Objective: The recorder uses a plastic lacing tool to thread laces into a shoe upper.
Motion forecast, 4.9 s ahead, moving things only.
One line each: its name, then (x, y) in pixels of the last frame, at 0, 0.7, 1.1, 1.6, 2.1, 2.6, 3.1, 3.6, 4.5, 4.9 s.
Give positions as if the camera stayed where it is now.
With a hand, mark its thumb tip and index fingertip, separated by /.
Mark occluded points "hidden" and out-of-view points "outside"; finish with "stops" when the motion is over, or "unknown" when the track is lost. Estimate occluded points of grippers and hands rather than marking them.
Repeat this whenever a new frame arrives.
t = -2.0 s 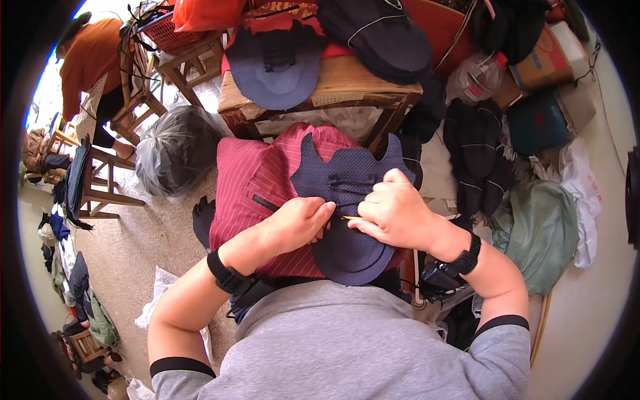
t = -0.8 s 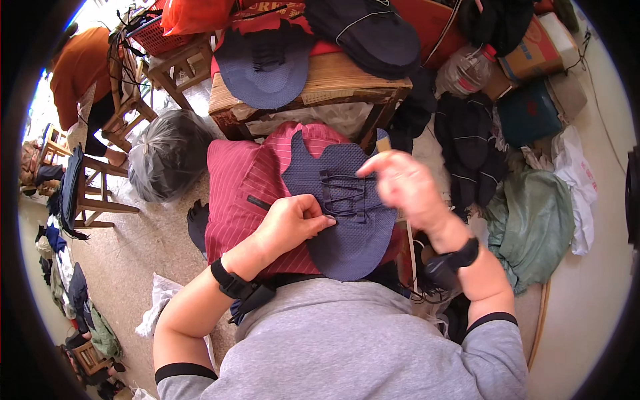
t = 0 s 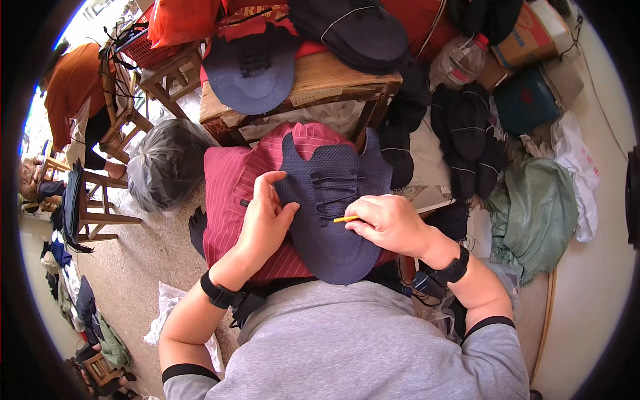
yellow plastic lacing tool: (348, 218) (364, 191) (355, 203) (348, 220) (365, 198) (358, 199) (359, 198) (333, 204) (335, 207) (307, 214)
left hand: (298, 207)/(283, 175) (315, 244)/(336, 220) (312, 247)/(334, 225) (309, 245)/(329, 226) (318, 242)/(336, 212) (325, 240)/(346, 212) (325, 242)/(348, 215) (318, 218)/(317, 202) (316, 219)/(292, 221) (298, 231)/(277, 236)
right hand: (350, 226)/(354, 213) (374, 200)/(375, 197) (362, 213)/(364, 206) (364, 219)/(360, 212) (375, 206)/(381, 201) (367, 201)/(372, 199) (370, 196)/(378, 197) (346, 194)/(350, 203) (346, 178)/(354, 200) (351, 176)/(360, 199)

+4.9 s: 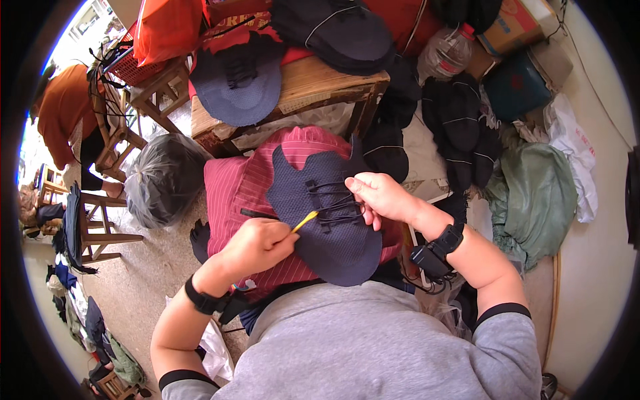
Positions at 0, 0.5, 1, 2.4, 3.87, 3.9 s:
yellow plastic lacing tool: (304, 221) (321, 212) (299, 231) (302, 213) (323, 197) (322, 196)
left hand: (296, 238)/(276, 245) (313, 228)/(317, 229) (277, 209)/(282, 201) (288, 228)/(284, 225) (309, 210)/(304, 209) (312, 212)/(305, 209)
right hand: (344, 179)/(356, 201) (339, 181)/(351, 203) (342, 180)/(354, 202) (346, 209)/(362, 199) (334, 194)/(330, 186) (333, 194)/(330, 187)

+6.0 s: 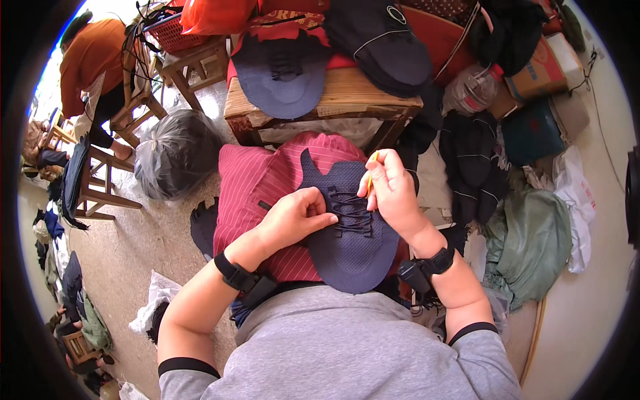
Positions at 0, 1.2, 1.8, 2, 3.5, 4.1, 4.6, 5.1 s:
yellow plastic lacing tool: (372, 172) (362, 188) (358, 180) (356, 181) (370, 197) (368, 202) (359, 194) (346, 193)
left hand: (332, 223)/(318, 214) (307, 209)/(299, 176) (291, 205)/(297, 182) (314, 208)/(330, 195) (331, 224)/(352, 205) (332, 225)/(353, 207) (330, 225)/(354, 207) (329, 210)/(339, 197)
right hand: (371, 162)/(367, 166) (369, 201)/(371, 196) (371, 199)/(366, 189) (370, 196)/(367, 189) (379, 215)/(384, 213) (381, 210)/(387, 209) (379, 200)/(379, 195) (354, 174)/(355, 188)

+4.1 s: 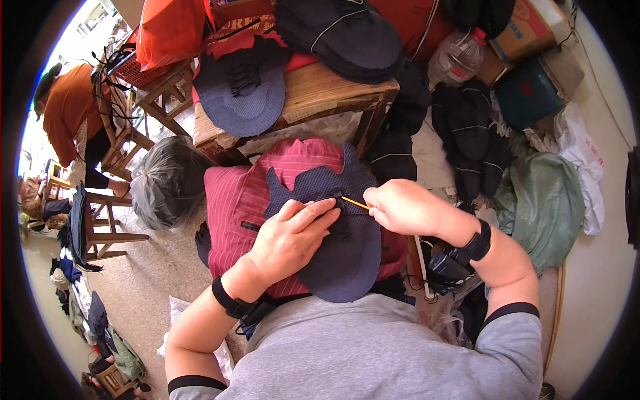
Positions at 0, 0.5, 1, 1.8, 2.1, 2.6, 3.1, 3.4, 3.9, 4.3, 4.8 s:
yellow plastic lacing tool: (356, 203) (345, 196) (329, 199) (329, 200) (331, 200) (319, 205) (312, 208) (310, 219) (281, 201) (287, 204) (291, 187)
black shoelace: (339, 215) (339, 216) (335, 216) (336, 219) (331, 219) (327, 222) (327, 222) (327, 221) (326, 222) (330, 219) (341, 216)
left hand: (321, 234)/(338, 213) (319, 234)/(340, 213) (315, 219)/(322, 206) (323, 209)/(309, 208) (323, 211)/(306, 213) (310, 213)/(294, 223) (301, 214)/(289, 231) (300, 231)/(284, 242) (276, 217)/(282, 218) (282, 219)/(287, 211) (286, 206)/(288, 208)
right hand: (371, 210)/(378, 207) (368, 199)/(367, 193) (335, 178)/(341, 191) (335, 196)/(343, 186) (340, 198)/(342, 185) (338, 206)/(341, 188) (336, 207)/(341, 191) (334, 206)/(340, 194) (337, 204)/(341, 198) (349, 194)/(352, 192) (372, 171)/(371, 176)

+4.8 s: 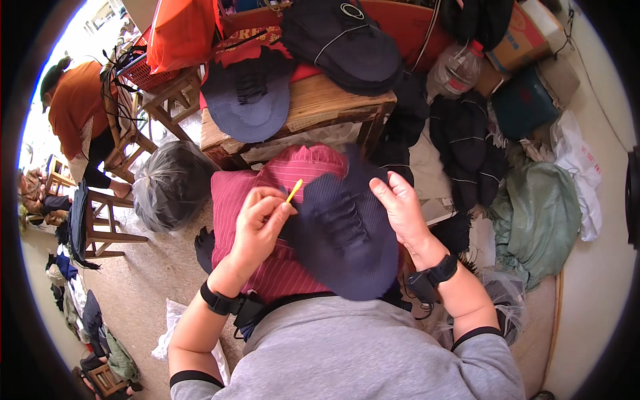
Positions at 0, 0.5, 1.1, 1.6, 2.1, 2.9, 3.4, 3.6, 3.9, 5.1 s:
navy mesh shoe upper: (341, 227) (339, 211) (339, 214) (341, 213) (340, 214) (339, 213) (337, 217) stops
yellow plastic lacing tool: (293, 192) (304, 226) (322, 236) (322, 235) (320, 236) (379, 208) (372, 213) (369, 215) (373, 200) (371, 218)
black shoelace: (341, 221) (336, 203) (337, 206) (339, 205) (338, 206) (338, 203) (336, 208) stops
left hand: (288, 210)/(290, 212) (296, 238)/(292, 235) (311, 246)/(306, 244) (309, 246)/(308, 245) (307, 245)/(306, 245) (315, 224)/(315, 215) (322, 232)/(314, 226) (318, 233)/(310, 224) (318, 234)/(303, 216) (323, 240)/(321, 231)
right hand: (371, 179)/(370, 184) (370, 173)/(376, 168) (350, 197)/(354, 192) (353, 199)/(357, 194) (361, 191)/(364, 188) (377, 181)/(367, 197) (370, 185)/(360, 201) (371, 184)/(362, 200) (356, 210)/(357, 204) (355, 232)/(362, 215)

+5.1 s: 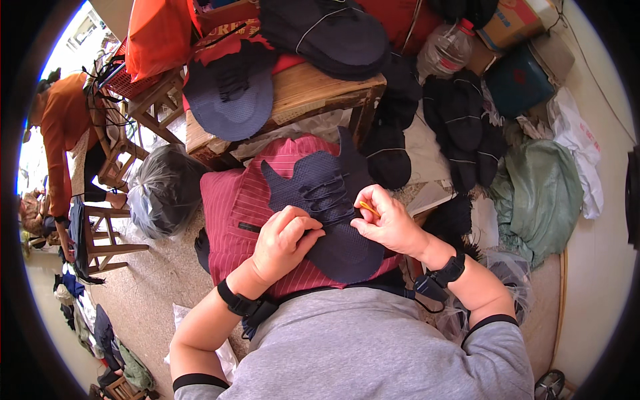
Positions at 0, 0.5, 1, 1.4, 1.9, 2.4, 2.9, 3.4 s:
yellow plastic lacing tool: (367, 207) (366, 208) (365, 205) (363, 205) (363, 206) (364, 206) (362, 200) (369, 191)
left hand: (319, 234)/(316, 226) (320, 235)/(317, 229) (321, 237)/(320, 233) (313, 246)/(308, 242) (320, 231)/(316, 224) (308, 232)/(306, 226) (318, 233)/(313, 228) (307, 231)/(302, 228)
right hand: (352, 223)/(358, 205) (350, 225)/(358, 206) (350, 224)/(357, 206) (349, 225)/(356, 208) (347, 223)/(355, 205) (349, 225)/(354, 207) (347, 214)/(348, 205) (353, 205)/(357, 203)

